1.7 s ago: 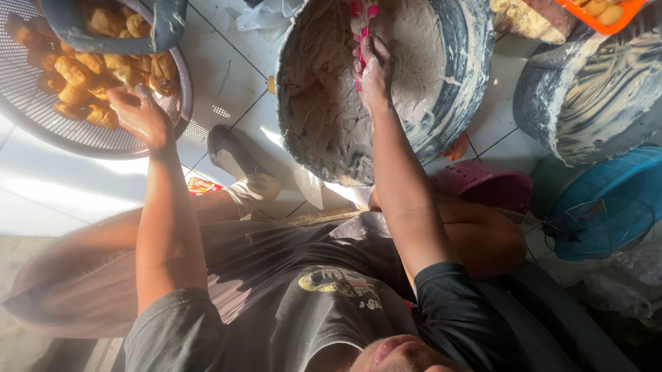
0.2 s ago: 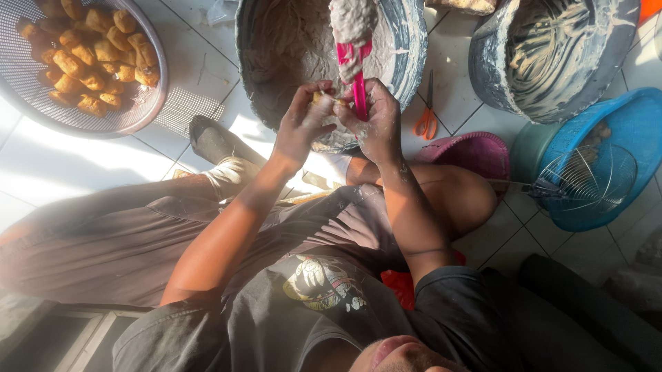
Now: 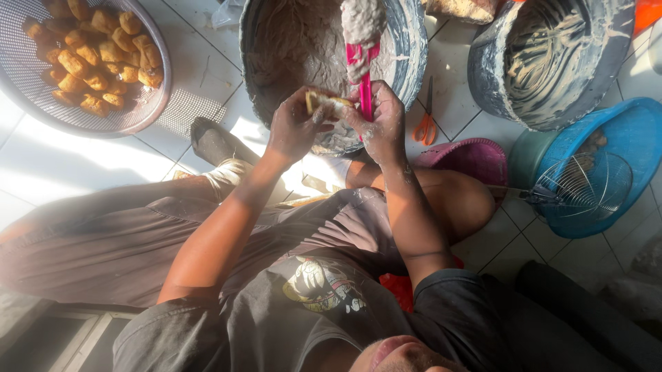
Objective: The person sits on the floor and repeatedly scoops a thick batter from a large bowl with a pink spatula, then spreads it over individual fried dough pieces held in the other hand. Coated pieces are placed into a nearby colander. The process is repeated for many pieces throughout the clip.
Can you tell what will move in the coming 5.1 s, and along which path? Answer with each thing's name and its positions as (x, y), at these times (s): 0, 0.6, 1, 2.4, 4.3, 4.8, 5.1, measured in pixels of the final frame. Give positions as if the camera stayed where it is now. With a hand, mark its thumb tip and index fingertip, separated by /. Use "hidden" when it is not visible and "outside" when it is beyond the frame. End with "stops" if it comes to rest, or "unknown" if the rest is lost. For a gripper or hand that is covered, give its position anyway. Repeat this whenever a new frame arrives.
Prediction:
pink spatula: (362, 60) (353, 81) (349, 77) (343, 102) (392, 77) (394, 81) (348, 57)
golden fried dough piece: (327, 102) (305, 59) (327, 79) (272, 59) outside hidden hidden
left hand: (331, 106)/(334, 97) (309, 55)/(304, 60) (335, 92)/(327, 53) (255, 65)/(266, 41) outside unknown
right hand: (346, 111)/(356, 97) (368, 96)/(351, 109) (355, 103)/(347, 104) (356, 112)/(344, 130) (393, 92)/(378, 91) (398, 91)/(382, 96) (347, 57)/(342, 54)

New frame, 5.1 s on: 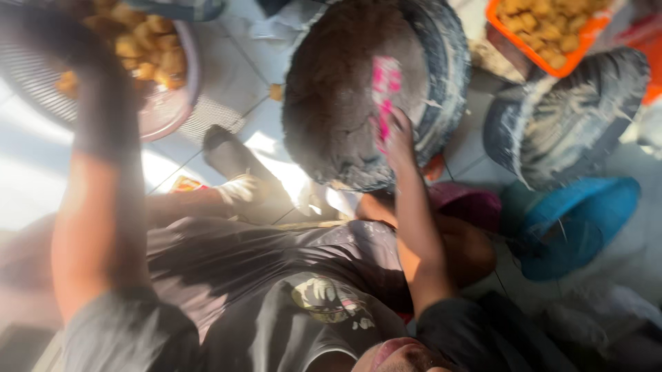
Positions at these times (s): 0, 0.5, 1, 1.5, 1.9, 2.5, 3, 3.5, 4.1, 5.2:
pink spatula: (386, 101) (343, 60) (371, 61) (416, 124) (427, 130) (403, 149) (347, 155) (313, 155) (361, 141) (342, 157)
golden fried dough piece: hidden hidden hidden (371, 150) (367, 153) (383, 146) hidden hidden (330, 122) (315, 133)
left hand: outside (149, 71)/(77, 48) (129, 87)/(106, 75) (368, 144)/(362, 130) (369, 149)/(376, 146) (379, 164)/(384, 126) unknown
right hand: (385, 102)/(380, 96) (337, 25)/(333, 24) (376, 46)/(360, 40) (376, 158)/(386, 151) (389, 158)/(393, 156) (402, 173)/(396, 160) (356, 161)/(351, 156) (314, 161)/(310, 156) (368, 170)/(364, 160) (344, 190)/(326, 177)

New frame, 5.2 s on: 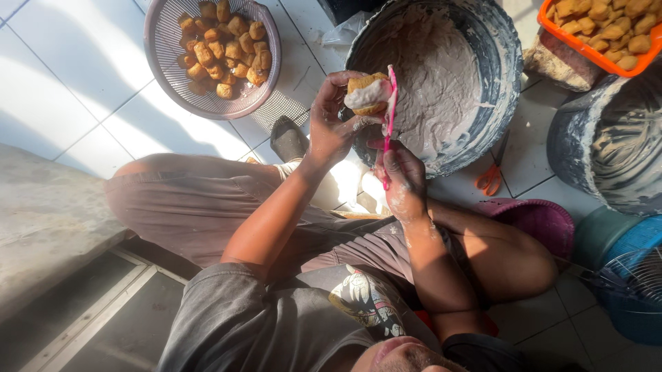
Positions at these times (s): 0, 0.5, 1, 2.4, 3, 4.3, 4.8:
pink spatula: (390, 124) (435, 141) (423, 119) (401, 104) (390, 74) (456, 115) (478, 129)
golden fried dough piece: hidden hidden hidden hidden (275, 56) (439, 103) (453, 110)
right hand: (390, 154)/(374, 146) (434, 154)/(423, 150) (420, 122)/(414, 120) (402, 95)/(393, 101) (390, 61)/(382, 69) (456, 136)/(449, 129) (475, 147)/(473, 141)

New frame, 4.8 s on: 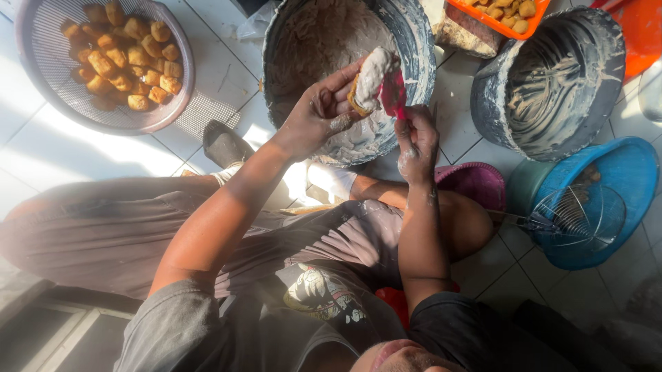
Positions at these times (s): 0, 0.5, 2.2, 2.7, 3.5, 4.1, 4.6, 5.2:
pink spatula: (397, 103) (383, 124) (368, 94) (350, 68) (351, 57) (389, 94) (385, 106) (402, 110)
golden fried dough piece: hidden hidden hidden hidden (272, 68) (345, 125) (366, 95) (376, 98)
left hand: (362, 118)/(366, 61) (363, 111)/(349, 70) outside (150, 96)/(118, 76) (261, 69)/(260, 49) (351, 121)/(354, 118) (372, 100)/(363, 87) (365, 141)/(372, 76)
right hand: (398, 121)/(396, 116) (391, 137)/(391, 129) (360, 94)/(356, 93) (341, 52)/(339, 52) (338, 75)/(339, 78) (370, 120)/(373, 115) (388, 125)/(373, 122) (405, 134)/(399, 126)

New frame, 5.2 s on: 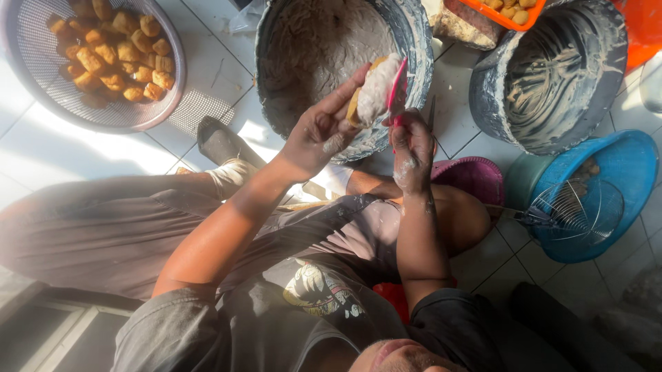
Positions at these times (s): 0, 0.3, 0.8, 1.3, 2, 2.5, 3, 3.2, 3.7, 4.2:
pink spatula: (396, 105) (392, 125) (392, 135) (397, 109) (369, 114) (380, 115) (369, 98) (357, 85) (347, 76) (345, 44)
golden fried dough piece: (368, 95) (366, 111) (368, 111) (336, 90) (328, 10) hidden hidden hidden hidden hidden
left hand: (358, 139)/(363, 72) (362, 131)/(362, 70) (377, 132)/(359, 84) (351, 99)/(347, 63) (344, 39)/outside unknown
right hand: (399, 130)/(393, 122) (396, 142)/(389, 136) (398, 144)/(390, 137) (413, 134)/(421, 127) (372, 124)/(361, 129) (383, 125)/(371, 129) (367, 97)/(361, 99) (352, 80)/(349, 80) (340, 57)/(337, 60) (348, 11)/(341, 15)

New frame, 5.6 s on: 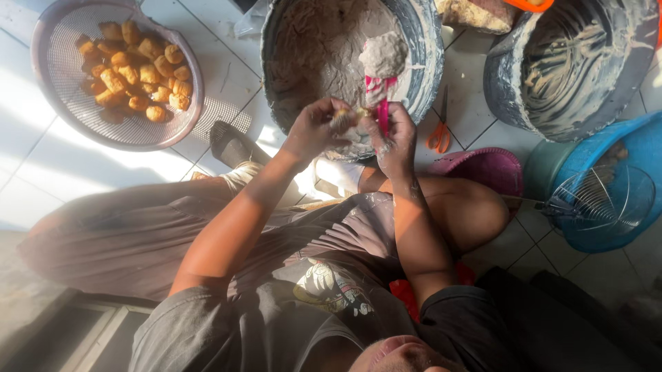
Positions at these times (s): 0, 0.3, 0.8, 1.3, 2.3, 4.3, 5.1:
pink spatula: (381, 91) (378, 102) (390, 105) (396, 96) (365, 125) (395, 83) (379, 76)
golden fried dough piece: (354, 116) (336, 75) (362, 101) (361, 99) (311, 84) hidden hidden
left hand: (345, 117)/(347, 112) (339, 74)/(335, 73) (357, 113)/(367, 76) (356, 141)/(358, 75) (324, 106)/(297, 77) outside (190, 93)/(179, 87)
right hand: (370, 117)/(373, 118) (390, 118)/(371, 125) (392, 127)/(389, 120) (400, 124)/(391, 116) (380, 140)/(359, 156) (388, 93)/(383, 98) (370, 68)/(369, 70)

